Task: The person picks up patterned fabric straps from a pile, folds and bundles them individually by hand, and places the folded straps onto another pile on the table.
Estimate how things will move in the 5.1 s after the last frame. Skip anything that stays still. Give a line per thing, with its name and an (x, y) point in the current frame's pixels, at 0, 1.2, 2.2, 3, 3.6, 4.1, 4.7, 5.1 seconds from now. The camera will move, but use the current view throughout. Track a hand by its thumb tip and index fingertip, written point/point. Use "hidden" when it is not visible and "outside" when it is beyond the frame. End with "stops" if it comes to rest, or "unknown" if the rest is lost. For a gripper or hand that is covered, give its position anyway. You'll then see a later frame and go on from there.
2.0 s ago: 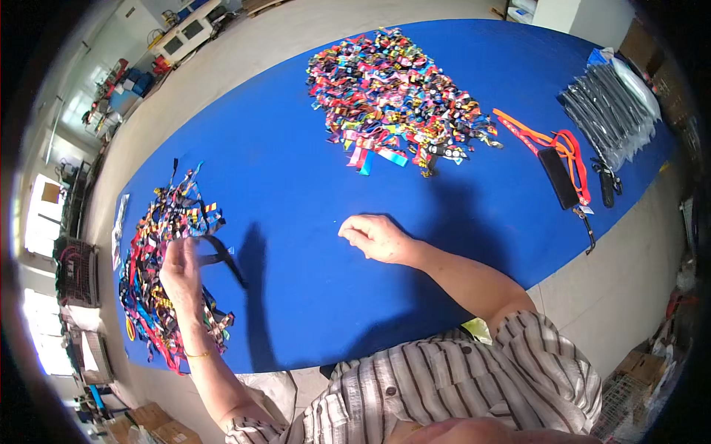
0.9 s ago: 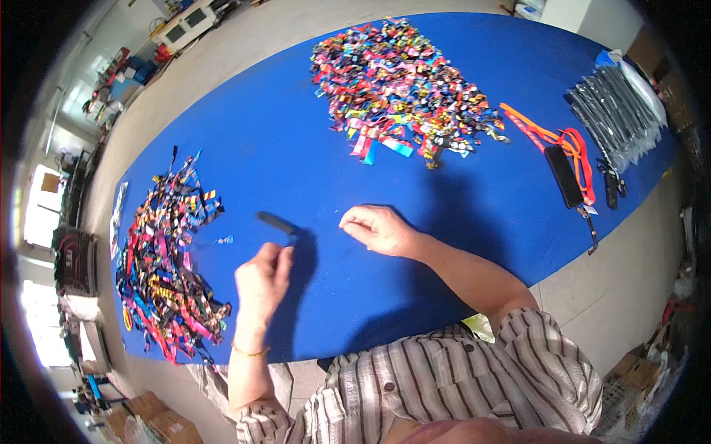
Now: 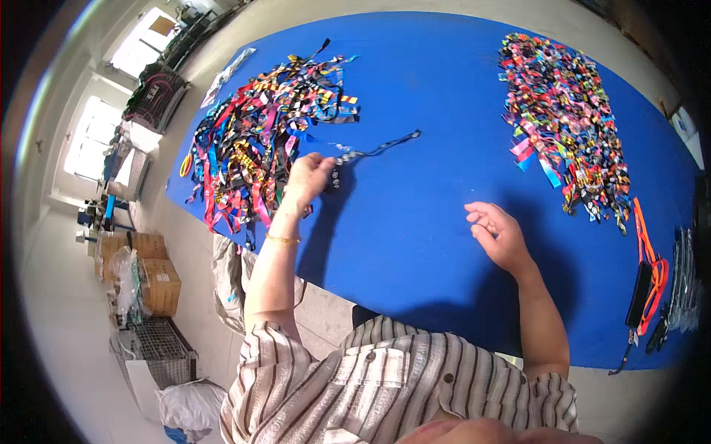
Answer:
black strap with white print: (361, 154) (333, 167) stops
dark floral-patterned strap: hidden hidden (453, 215) (481, 213) (464, 214) (463, 215) (497, 225) (486, 221)
left hand: (336, 159)/(331, 169) (256, 132)/(260, 132) (454, 234)/(457, 231) (409, 199)/(408, 201) (380, 187)/(380, 185) (372, 186)/(370, 181) (415, 203)/(419, 193) (432, 210)/(433, 208)
right hand: (477, 227)/(470, 210) (482, 220)/(475, 212) (465, 240)/(467, 208) (513, 218)/(513, 226) (532, 233)/(538, 236) (549, 243)/(557, 243) (566, 236)/(580, 242) (522, 216)/(530, 213)

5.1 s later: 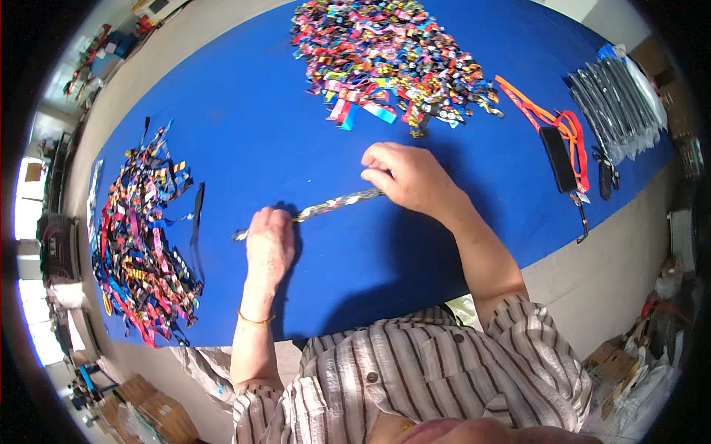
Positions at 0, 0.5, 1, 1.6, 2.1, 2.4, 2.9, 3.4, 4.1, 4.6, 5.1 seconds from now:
dark floral-patterned strap: (339, 202) (353, 193) (333, 170) (318, 175) (318, 171) (316, 176) (314, 179) (337, 208) (306, 187) stops
left hand: (288, 223)/(287, 221) (340, 195)/(339, 186) (314, 178)/(322, 173) (302, 180)/(308, 182) (309, 186)/(316, 180) (312, 188)/(318, 182) (314, 189)/(321, 194) (326, 193)/(327, 204) (300, 183)/(303, 189) (285, 179)/(298, 182) (277, 178)/(286, 177)
right hand: (368, 176)/(376, 167) (352, 187)/(356, 197) (340, 164)/(323, 165) (335, 173)/(318, 176) (330, 173)/(307, 172) (323, 182)/(306, 174) (321, 190)/(311, 180) (323, 184)/(324, 182) (317, 201)/(312, 179) (316, 209)/(309, 183) (328, 189)/(321, 169)

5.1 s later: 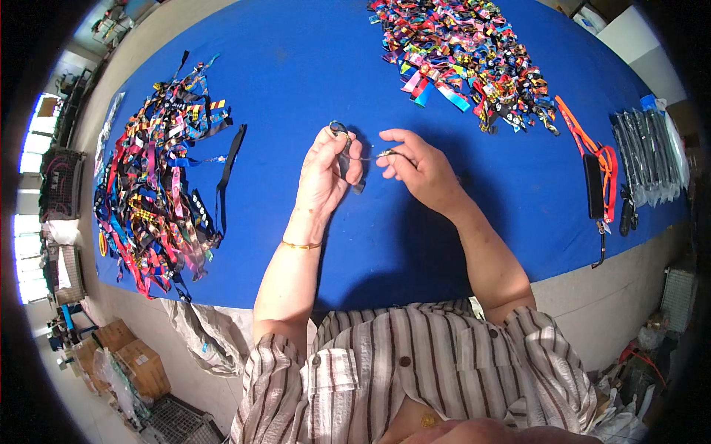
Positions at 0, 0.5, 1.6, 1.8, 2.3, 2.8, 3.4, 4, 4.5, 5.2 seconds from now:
dark floral-patterned strap: (367, 157) (375, 162) (383, 157) (384, 158) (389, 156) (388, 143) (379, 137) (380, 157) (384, 159) (378, 149)
left hand: (340, 134)/(349, 135) (352, 143)/(361, 146) (378, 158)/(391, 165) (378, 158)/(391, 164) (372, 148)/(384, 151) (349, 133)/(361, 132) (333, 128)/(352, 127) (352, 134)/(363, 153) (371, 149)/(380, 154) (373, 153)/(378, 150)
right hand: (391, 157)/(386, 136) (402, 143)/(391, 144) (393, 145)/(377, 148) (395, 143)/(377, 154) (403, 137)/(386, 136) (430, 118)/(404, 112) (431, 117)/(404, 113) (398, 144)/(381, 144) (391, 147)/(380, 147) (391, 149)/(382, 142)

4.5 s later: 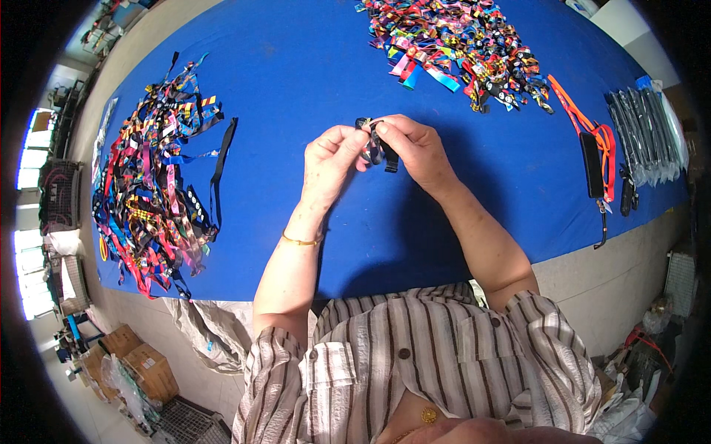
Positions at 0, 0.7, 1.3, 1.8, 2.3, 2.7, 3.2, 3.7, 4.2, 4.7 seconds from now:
dark floral-patterned strap: (374, 142) (368, 133) (363, 133) (365, 127) (370, 122) (375, 128) (370, 127) (376, 143) (388, 149) (386, 153)
left hand: (361, 133)/(370, 138) (363, 137)/(368, 134) (357, 129)/(362, 129) (357, 126)/(364, 127) (350, 107)/(362, 114) (348, 116)/(362, 116) (356, 125)/(352, 125) (377, 142)/(373, 134) (380, 142)/(375, 139) (371, 137)/(370, 141)
right hand: (381, 130)/(370, 131) (381, 132)/(372, 126) (377, 136)/(371, 117) (379, 133)/(380, 109) (395, 115)/(401, 97) (392, 117)/(400, 96) (388, 129)/(393, 102) (387, 137)/(384, 113) (392, 123)/(393, 126) (381, 138)/(386, 135)

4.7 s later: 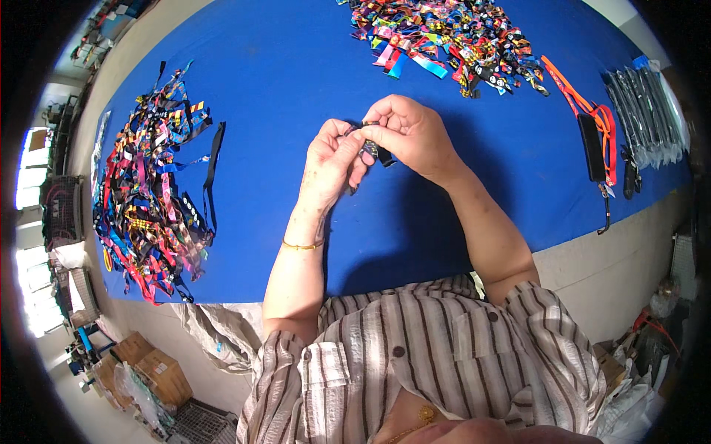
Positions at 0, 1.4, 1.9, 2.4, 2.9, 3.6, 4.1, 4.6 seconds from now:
dark floral-patterned strap: (373, 147) (364, 136) (359, 134) (361, 135) (358, 135) (358, 137) (368, 141) (374, 142)
left hand: (357, 131)/(357, 135) (363, 147)/(347, 147) (362, 137)/(347, 144) (362, 142)/(345, 146) (363, 142)/(345, 146) (355, 141)/(345, 145) (364, 143)/(357, 147) (370, 144)/(361, 149)
right hand: (366, 132)/(372, 129) (372, 150)/(366, 127) (368, 147)/(362, 126) (369, 141)/(366, 129) (369, 140)/(368, 125) (367, 131)/(368, 131) (371, 128)/(371, 141) (378, 126)/(377, 138)

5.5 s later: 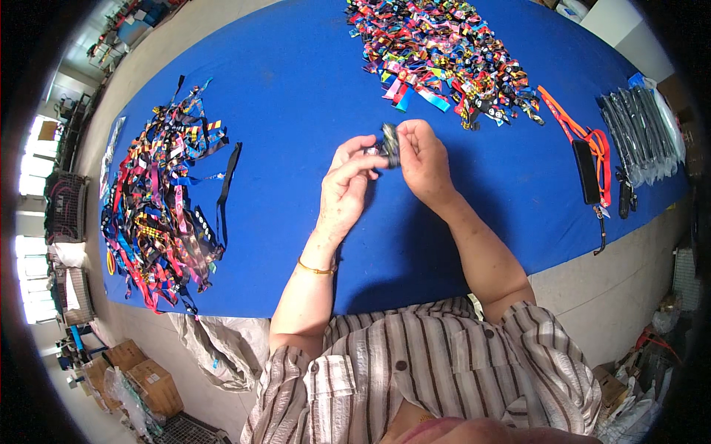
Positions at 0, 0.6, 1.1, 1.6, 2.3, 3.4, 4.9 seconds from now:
dark floral-patterned strap: (388, 145) (372, 155) (373, 156) (372, 160) (364, 161) (381, 185) (374, 160)
left hand: (368, 168)/(380, 156) (360, 154)/(365, 155) (353, 155)/(352, 156) (361, 158)/(350, 158) (349, 151)/(342, 159) (384, 173)/(374, 170) (368, 159)/(358, 164)
right hand: (395, 135)/(398, 135) (387, 142)/(389, 143) (387, 140)/(390, 143) (381, 146)/(382, 144) (372, 160)/(374, 163) (377, 162)/(378, 160) (387, 145)/(375, 140)

